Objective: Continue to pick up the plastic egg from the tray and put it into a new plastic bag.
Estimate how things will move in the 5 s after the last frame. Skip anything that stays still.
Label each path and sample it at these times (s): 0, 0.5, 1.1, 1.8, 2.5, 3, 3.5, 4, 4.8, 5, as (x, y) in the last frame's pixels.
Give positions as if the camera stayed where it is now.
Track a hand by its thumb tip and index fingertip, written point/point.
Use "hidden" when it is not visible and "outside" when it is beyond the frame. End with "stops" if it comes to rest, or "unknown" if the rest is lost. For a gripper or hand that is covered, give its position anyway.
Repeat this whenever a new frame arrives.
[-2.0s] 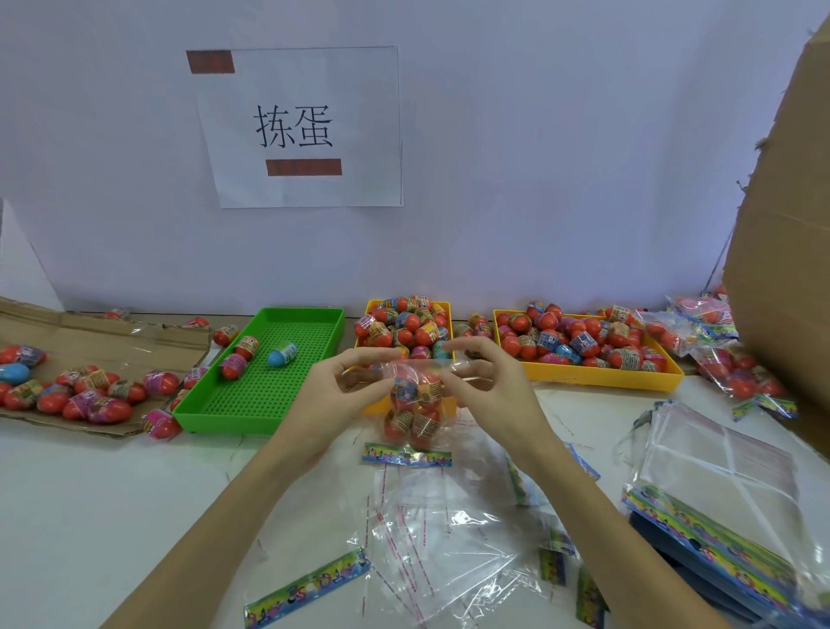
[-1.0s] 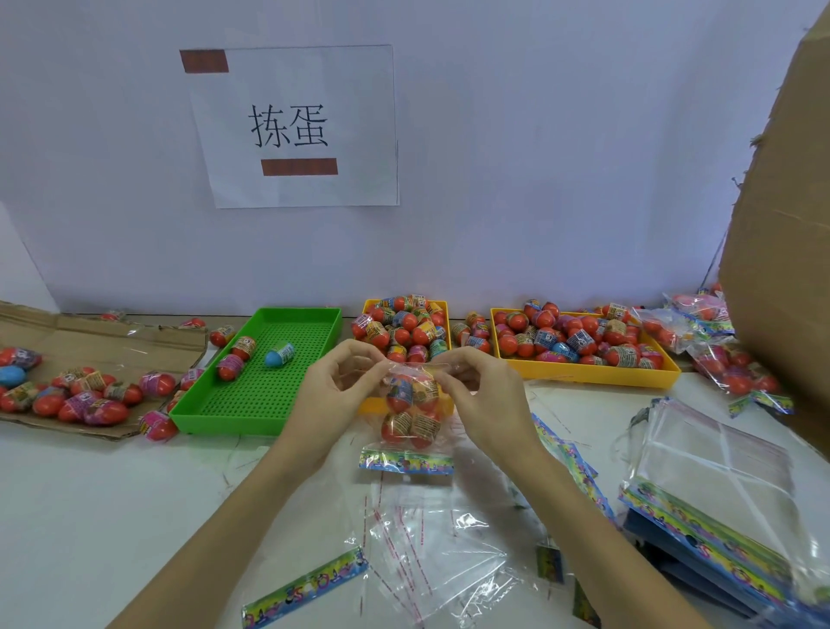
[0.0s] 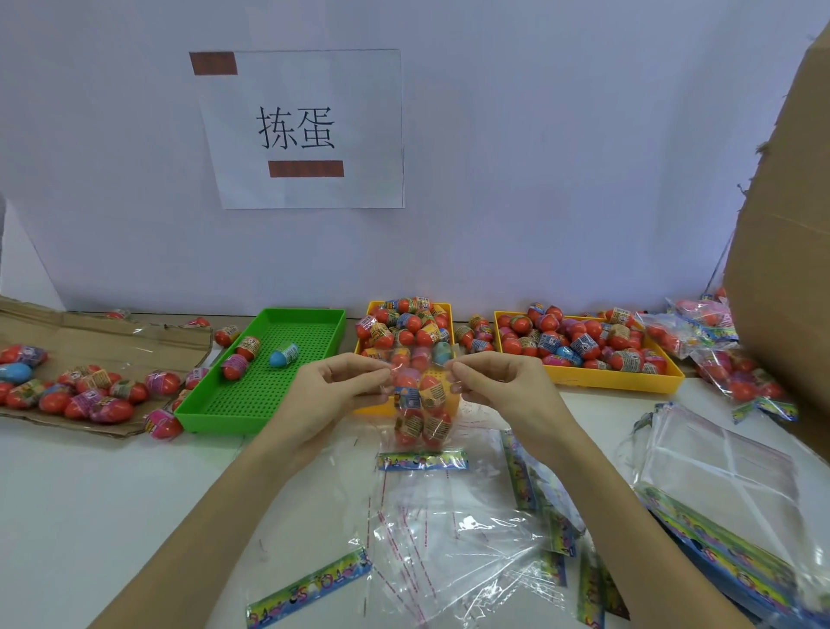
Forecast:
clear bag packed with toy eggs: (423, 412) (421, 415) (416, 408) (410, 408) (413, 387) (424, 363) (443, 391) (408, 360) (410, 334) (430, 350)
left hand: (387, 379)/(390, 373) (380, 372)/(390, 363) (371, 377)/(387, 370) (392, 386)/(387, 371) (385, 372)/(385, 367) (389, 361)/(384, 347) (409, 378)/(407, 373) (368, 349)/(373, 350) (398, 370)/(393, 335) (392, 380)/(411, 333)
right hand: (455, 368)/(448, 368) (459, 366)/(447, 362) (463, 373)/(446, 373) (440, 383)/(440, 372) (459, 347)/(454, 334) (469, 337)/(461, 339) (468, 342)/(456, 352) (447, 345)/(433, 364) (474, 338)/(475, 332) (461, 322)/(430, 345)

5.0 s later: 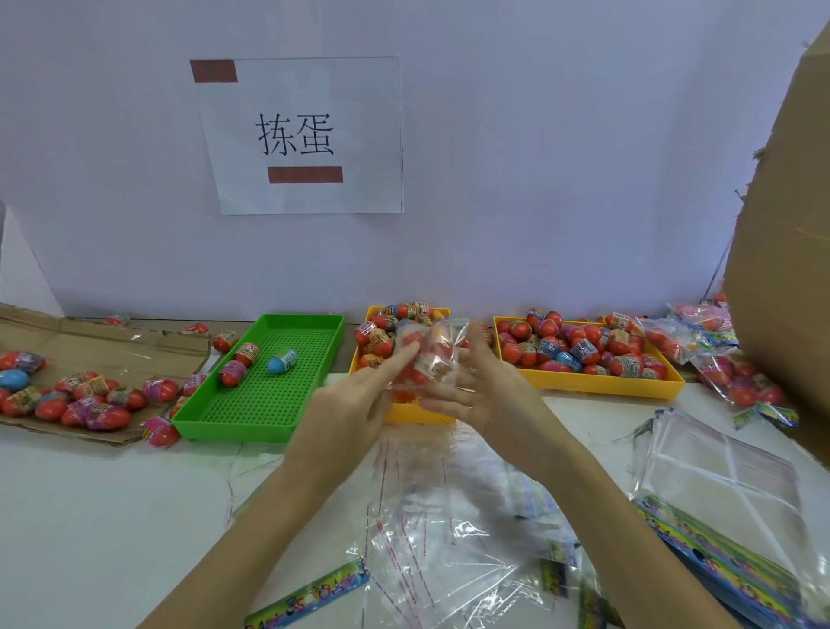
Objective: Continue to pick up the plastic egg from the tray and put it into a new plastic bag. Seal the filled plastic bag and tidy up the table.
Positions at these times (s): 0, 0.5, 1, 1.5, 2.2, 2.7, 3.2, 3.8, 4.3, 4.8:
clear bag packed with toy eggs: (429, 357) (421, 354) (424, 350) (418, 377) (616, 309) stops
clear plastic bag with colorful header: hidden hidden hidden hidden (484, 477) (472, 469) (444, 393) (410, 424) (416, 442) (414, 450)
left hand: (391, 387)/(410, 340) (388, 371)/(381, 345) (393, 366)/(379, 341) (397, 366)/(384, 343) (448, 490)/(451, 447) (441, 435)/(441, 446) (391, 348)/(403, 367) (404, 378)/(402, 400) (415, 393)/(413, 397) (410, 399)/(415, 400)
right hand: (461, 329)/(429, 351) (447, 370)/(427, 353) (461, 361)/(445, 341) (432, 371)/(429, 374) (493, 370)/(469, 362) (459, 366)/(444, 375) (453, 363)/(435, 373) (447, 352)/(434, 355) (430, 372)/(426, 365) (425, 377)/(433, 334)

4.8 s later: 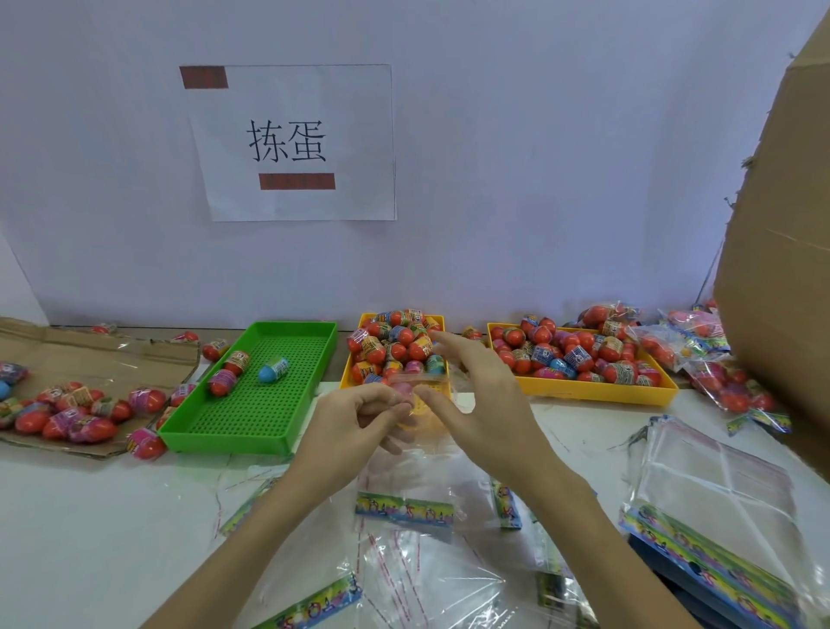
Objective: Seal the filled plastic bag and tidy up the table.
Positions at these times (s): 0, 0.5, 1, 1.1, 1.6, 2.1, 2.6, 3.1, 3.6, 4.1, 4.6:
clear plastic bag with colorful header: (407, 460) (396, 464) (389, 442) (397, 436) (388, 413) (381, 428) (399, 417) (408, 425) (399, 463) (392, 432) (344, 393)
left hand: (403, 408)/(408, 409) (414, 407)/(400, 415) (429, 402)/(399, 363) (447, 422)/(417, 361) (403, 378)/(447, 390) (407, 382)/(443, 408) (399, 390)/(400, 379) (400, 390)/(412, 388) (434, 465)/(436, 406) (422, 428)/(414, 389) (362, 380)/(354, 366)
right hand: (418, 386)/(426, 342) (426, 385)/(434, 353) (438, 365)/(445, 357) (445, 356)/(451, 349) (466, 345)/(454, 334) (407, 398)/(405, 378) (419, 381)/(449, 346) (419, 385)/(445, 365) (414, 411)/(420, 408) (415, 380)/(398, 395) (414, 395)/(403, 379)

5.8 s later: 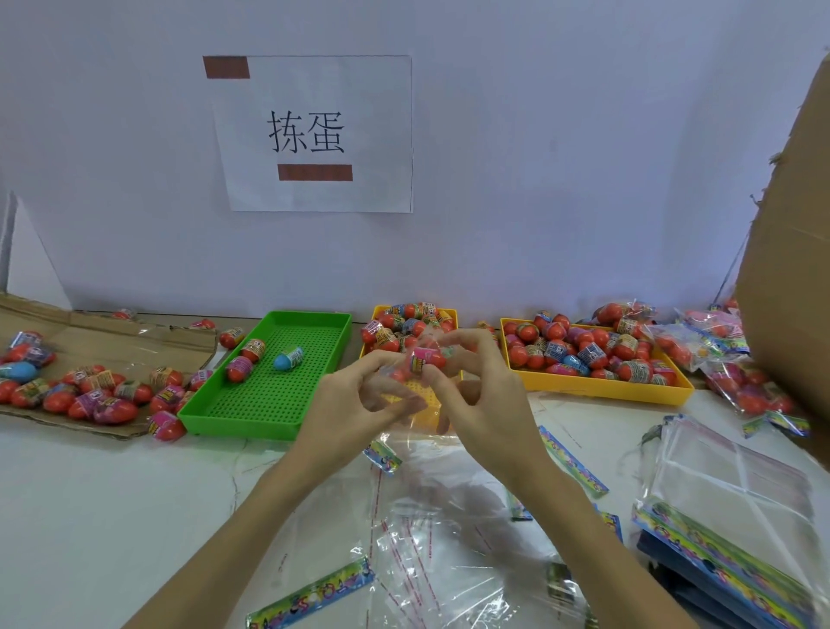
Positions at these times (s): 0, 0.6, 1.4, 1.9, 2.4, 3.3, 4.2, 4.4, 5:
clear plastic bag with colorful header: (393, 412) (388, 430) (339, 378) (350, 382) (378, 391) (404, 412) (411, 419) (397, 407) (372, 387)
red and pink toy egg: (427, 359) (389, 406) (328, 373) (333, 378) (360, 385) (386, 402) (393, 410) (388, 414) (357, 404)
red and blue toy egg: (390, 376) (390, 376) (390, 376) hidden hidden (429, 351) (421, 423) (397, 416) (377, 402)
left hand: (430, 403)/(417, 363) (418, 409)/(419, 397) (365, 353)/(351, 359) (376, 361)/(362, 367) (404, 370)/(389, 372) (435, 392)/(417, 374) (431, 394)/(422, 374) (414, 377)/(391, 366) (383, 367)/(367, 353)
right hand: (429, 367)/(436, 344) (409, 394)/(403, 395) (380, 405)/(373, 383) (408, 385)/(398, 383) (428, 369)/(417, 363) (423, 370)/(429, 331) (422, 381)/(417, 394) (456, 359)/(440, 357) (420, 363)/(421, 344)

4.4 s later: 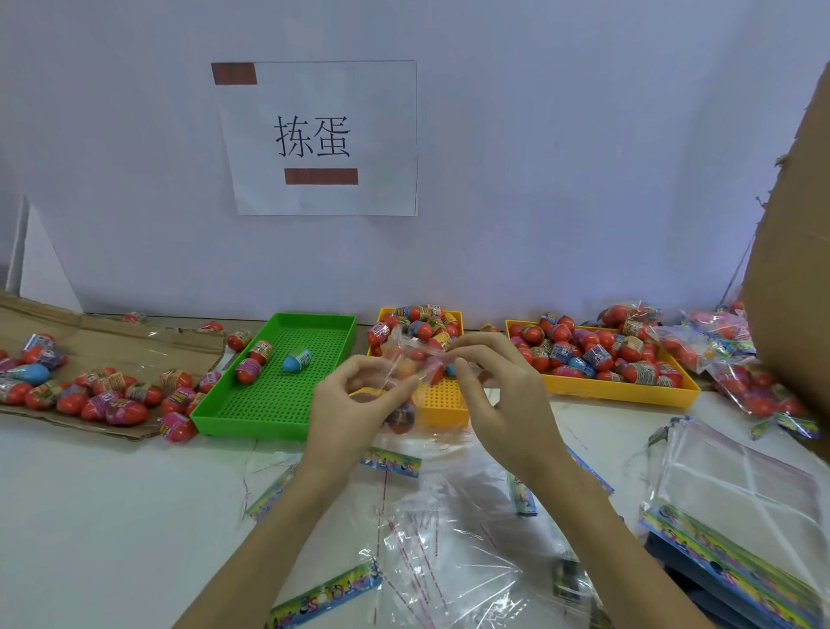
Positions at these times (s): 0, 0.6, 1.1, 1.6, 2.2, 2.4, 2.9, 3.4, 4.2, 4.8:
clear plastic bag with colorful header: (403, 409) (378, 389) (397, 401) (407, 418) (410, 422) (411, 423) (407, 428) (407, 428) (408, 430) (357, 400)
red and pink toy egg: (394, 415) (364, 406) (383, 415) (391, 429) hidden hidden hidden hidden (393, 443) hidden
red and blue toy egg: (403, 418) (384, 403) (401, 413) (412, 430) (414, 438) (414, 439) (412, 444) (412, 442) (418, 445) (367, 418)
red and purple toy egg: hidden (429, 364) (447, 348) (415, 355) (407, 387) (414, 376) (417, 358) (423, 366) (408, 378) (337, 375)
left hand: (420, 379)/(397, 368) (390, 369)/(373, 355) (405, 372)/(387, 360) (421, 387)/(401, 364) (422, 398)/(411, 364) (430, 403)/(413, 364) (437, 409)/(414, 368) (435, 409)/(410, 358) (419, 398)/(411, 358) (368, 362)/(356, 347)
right hand: (461, 361)/(445, 359) (425, 365)/(426, 346) (462, 350)/(449, 330) (416, 368)/(417, 343) (411, 379)/(407, 361) (412, 373)/(413, 353) (423, 361)/(421, 341) (423, 372)/(424, 350) (416, 380)/(409, 356) (422, 385)/(414, 378)

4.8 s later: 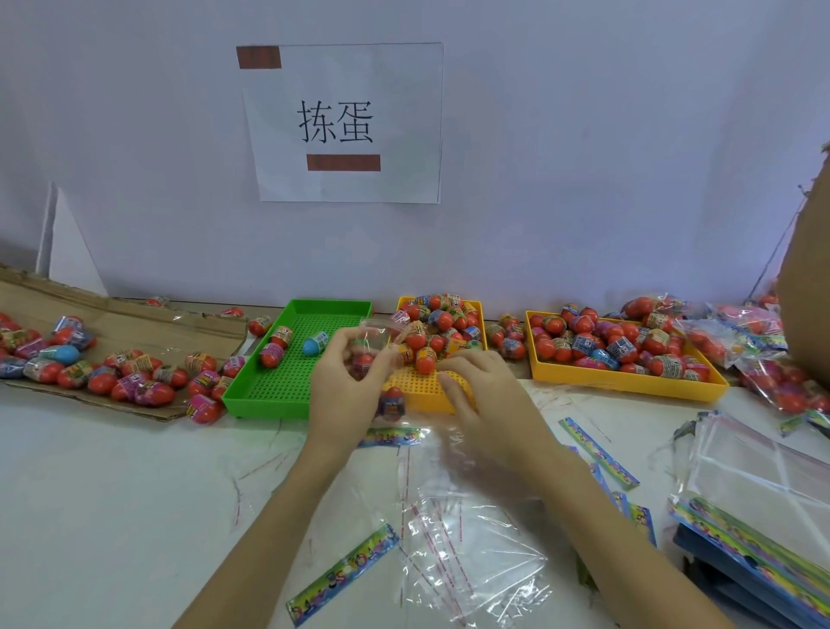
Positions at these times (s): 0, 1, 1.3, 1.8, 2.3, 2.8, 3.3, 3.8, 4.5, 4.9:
clear plastic bag with colorful header: (381, 386) (416, 397) (419, 398) (423, 402) (421, 404) (427, 408) (428, 418) (430, 432) (433, 409) (431, 411)
red and pink toy egg: hidden (403, 420) (406, 421) (410, 423) (405, 423) (415, 432) (414, 439) (416, 446) (421, 436) (420, 435)
red and blue toy egg: (392, 405) (427, 416) (429, 418) (433, 420) (431, 425) (439, 434) (440, 439) (442, 448) (447, 428) (445, 430)
red and purple toy egg: (362, 362) (403, 379) (407, 380) (410, 385) (409, 395) (415, 401) (419, 409) (423, 418) (419, 404) (416, 404)
red and orange toy egg: (425, 362) (448, 327) (425, 341) (429, 361) (433, 387) (440, 395) (442, 403) (449, 413) (444, 392) (441, 392)
left hand: (392, 349)/(381, 333) (436, 372)/(418, 342) (436, 377)/(418, 345) (441, 379)/(431, 341) (416, 361)/(420, 352) (404, 349)/(433, 363) (415, 361)/(436, 362) (429, 370)/(443, 380) (393, 359)/(419, 357) (391, 359)/(417, 359)
right hand: (446, 373)/(437, 367) (441, 347)/(456, 314) (434, 353)/(434, 309) (452, 368)/(424, 345) (451, 350)/(446, 347) (465, 345)/(466, 345) (437, 360)/(432, 347) (442, 357)/(442, 352) (522, 301)/(495, 320) (489, 339)/(485, 322)

